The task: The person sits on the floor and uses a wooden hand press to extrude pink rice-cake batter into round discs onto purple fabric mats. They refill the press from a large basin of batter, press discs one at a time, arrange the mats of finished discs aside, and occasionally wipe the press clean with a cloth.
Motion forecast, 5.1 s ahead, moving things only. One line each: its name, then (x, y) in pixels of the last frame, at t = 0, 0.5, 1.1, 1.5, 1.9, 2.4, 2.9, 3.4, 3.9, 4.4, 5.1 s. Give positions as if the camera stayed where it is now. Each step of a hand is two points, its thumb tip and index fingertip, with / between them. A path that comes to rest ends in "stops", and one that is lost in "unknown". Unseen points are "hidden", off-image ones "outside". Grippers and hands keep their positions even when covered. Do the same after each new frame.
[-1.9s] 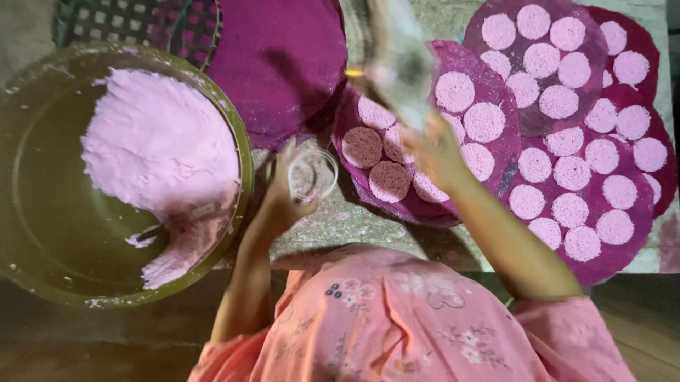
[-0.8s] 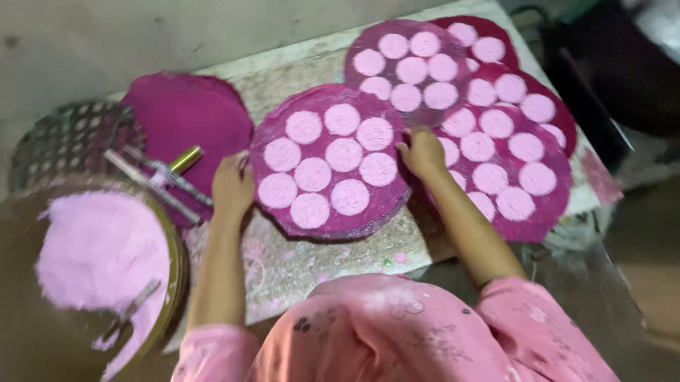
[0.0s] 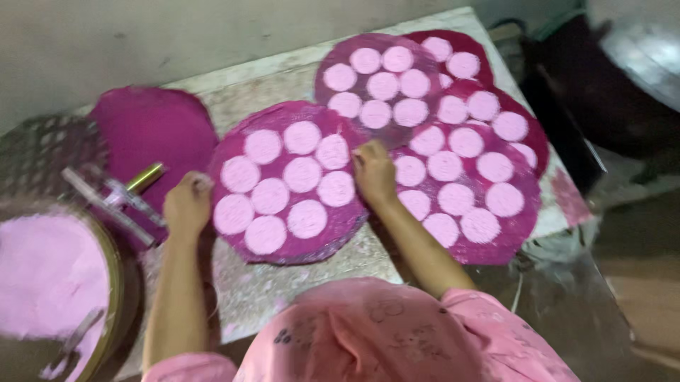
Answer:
hand press with brass nozzle: (119, 199) (119, 199) (119, 199) (119, 199) (119, 199) (119, 199) (119, 199) (121, 192) (242, 117) (267, 195) (263, 189)
white ring mold: hidden (199, 296) (199, 296) (199, 296) (199, 296) (199, 296) (199, 296) (199, 296) (267, 211) (265, 213) (263, 216)
magenta mat with ten pink discs: (287, 180) (287, 182) (287, 181) (329, 153) (492, 177) (496, 191) (468, 195) stops
left hand: (209, 180)/(206, 174) (209, 185)/(202, 183) (210, 184)/(206, 182) (237, 143)/(237, 141) (417, 138)/(417, 138) (407, 143)/(411, 134) (202, 275)/(186, 271) (212, 290)/(200, 294) (269, 202)/(264, 201) (165, 184)/(205, 172) (191, 183)/(217, 185)
right hand: (354, 155)/(358, 153) (354, 162)/(364, 145) (357, 148)/(359, 144) (416, 131)/(413, 129) (594, 179)/(592, 176) (596, 188)/(599, 181) (249, 178)/(241, 161) (148, 225)/(153, 177) (299, 134)/(289, 133) (331, 179)/(342, 213) (301, 181)/(332, 192)

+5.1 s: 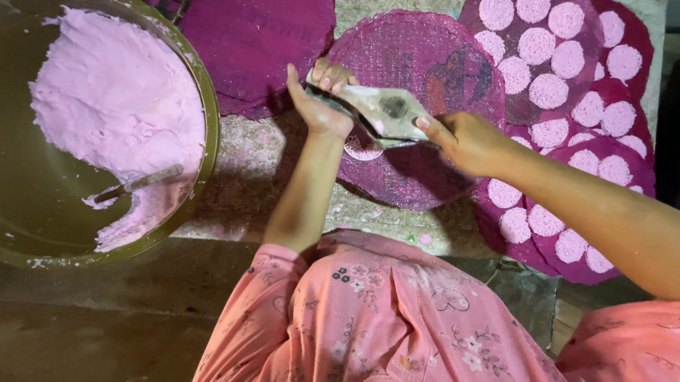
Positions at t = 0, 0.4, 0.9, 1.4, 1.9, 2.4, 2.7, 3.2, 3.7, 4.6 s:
hand press with brass nozzle: (382, 112) (363, 108) (386, 81) (398, 287) (225, 262) (8, 187) (16, 196) (44, 210) (73, 214) (54, 218)
left hand: (284, 63)/(315, 80) (257, 44)/(292, 66) (287, 28)/(328, 35) (367, 257)/(375, 234) (209, 247)/(216, 238) (95, 202)/(84, 190) (87, 185)/(39, 174) (119, 206)/(91, 198) (143, 215)/(129, 210) (122, 213)/(109, 208)
right hand: (419, 120)/(430, 142) (398, 118)/(405, 131) (424, 94)/(442, 98) (433, 234)/(416, 169) (379, 252)/(371, 226) (149, 138)/(107, 112) (191, 170)/(190, 156) (195, 151)/(162, 110) (160, 86)/(146, 9) (162, 107)/(160, 44)

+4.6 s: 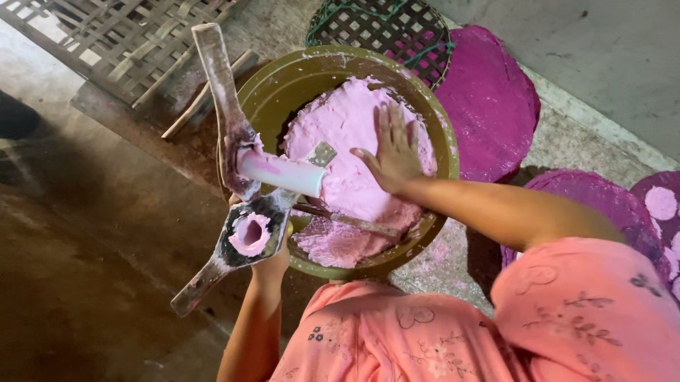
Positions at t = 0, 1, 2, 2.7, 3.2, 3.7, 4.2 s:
hand press with brass nozzle: (258, 207) (260, 179) (265, 175) (363, 199) (323, 153) (326, 151) (359, 202)
flat metal spatula: (351, 221) (318, 205) (377, 246) (495, 219) (386, 209) (397, 213) (495, 217)
left hand: (285, 220)/(280, 212) (287, 198)/(276, 188) (289, 186)/(260, 162) (377, 211)/(381, 189) (339, 163)/(322, 132) (337, 158)/(327, 123) (378, 218)/(373, 178)
right hand: (354, 151)/(379, 108) (339, 216)/(350, 204) (404, 250)/(390, 247) (418, 226)/(408, 214) (404, 225)/(388, 193) (414, 226)/(400, 201) (408, 232)/(403, 226)

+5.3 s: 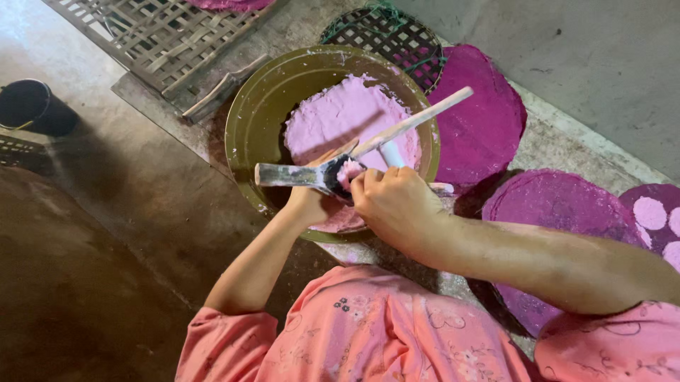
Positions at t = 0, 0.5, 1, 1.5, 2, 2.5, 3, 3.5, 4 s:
hand press with brass nozzle: (343, 170) (303, 135) (295, 121) (375, 174) (471, 274) (613, 259) (572, 260) (562, 249) (557, 262)
flat metal spatula: (440, 188) (353, 179) (347, 176) hidden hidden hidden (324, 198) stops
left hand: (353, 185)/(353, 149) (320, 147)/(306, 119) (298, 128)/(281, 100) (356, 220)/(371, 190) (437, 275)/(446, 243) (560, 294)/(599, 243) (527, 165)/(547, 168) (521, 150)/(537, 160) (483, 222)/(479, 207)
right hand: (374, 194)/(373, 184) (372, 201)/(355, 169) (364, 198)/(349, 170) (471, 126)/(417, 79) (538, 352)/(541, 336) outside/(614, 281) (628, 305)/(561, 311) (594, 290)/(555, 310) (608, 313)/(543, 304)

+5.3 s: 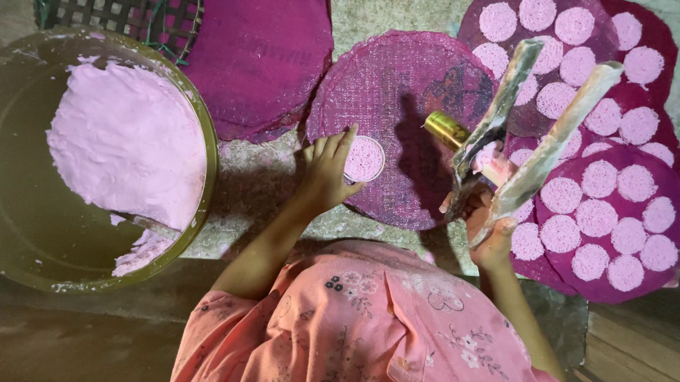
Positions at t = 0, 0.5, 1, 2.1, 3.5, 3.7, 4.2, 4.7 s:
hand press with brass nozzle: (495, 161) (502, 161) (506, 164) (470, 159) (383, 110) (380, 121) (392, 109) (428, 105)
white ring mold: (361, 158) (364, 118) (364, 118) (363, 136) (367, 142) stops
left hand: (365, 187)/(353, 126) (342, 83)/(312, 41) (351, 178)/(349, 154) (370, 156)/(374, 130) (290, 29)/(307, 43) (295, 46)/(311, 59) (308, 35)/(324, 46) (353, 130)/(357, 90)
right hand: (512, 226)/(466, 184) (519, 229)/(465, 186) (521, 231)/(469, 192) (507, 211)/(454, 191) (415, 127)/(419, 150) (416, 134)/(428, 173) (426, 123)/(429, 148) (452, 134)/(441, 138)

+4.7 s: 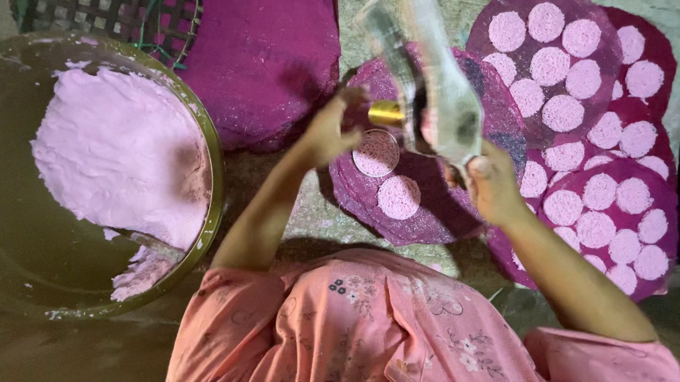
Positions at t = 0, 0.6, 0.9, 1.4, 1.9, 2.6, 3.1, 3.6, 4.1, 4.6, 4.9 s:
hand press with brass nozzle: (438, 117) (491, 136) (507, 136) (503, 128) (413, 82) (408, 75) (419, 88) (407, 196) (303, 271) (259, 235) (199, 274)
white ring mold: (375, 153) (376, 150) (378, 145) (385, 106) stops
left hand: (359, 139)/(363, 97) (371, 179)/(378, 115) (373, 178)/(374, 109) (399, 109)/(383, 51) (330, 1)/(345, 24) outside/(344, 20) (347, 18)/(351, 40) (414, 212)/(429, 187) (266, 253)/(267, 242) (270, 281)/(276, 265) (223, 309)/(217, 293)
right hand: (463, 149)/(449, 149) (524, 189)/(475, 172) (538, 186)/(490, 168) (535, 167)/(488, 166) (451, 91)/(458, 136) (443, 87)/(454, 103) (452, 98)/(467, 117) (471, 253)/(485, 152) (466, 349)/(469, 308) (312, 236)/(305, 225) (282, 299)/(265, 334)

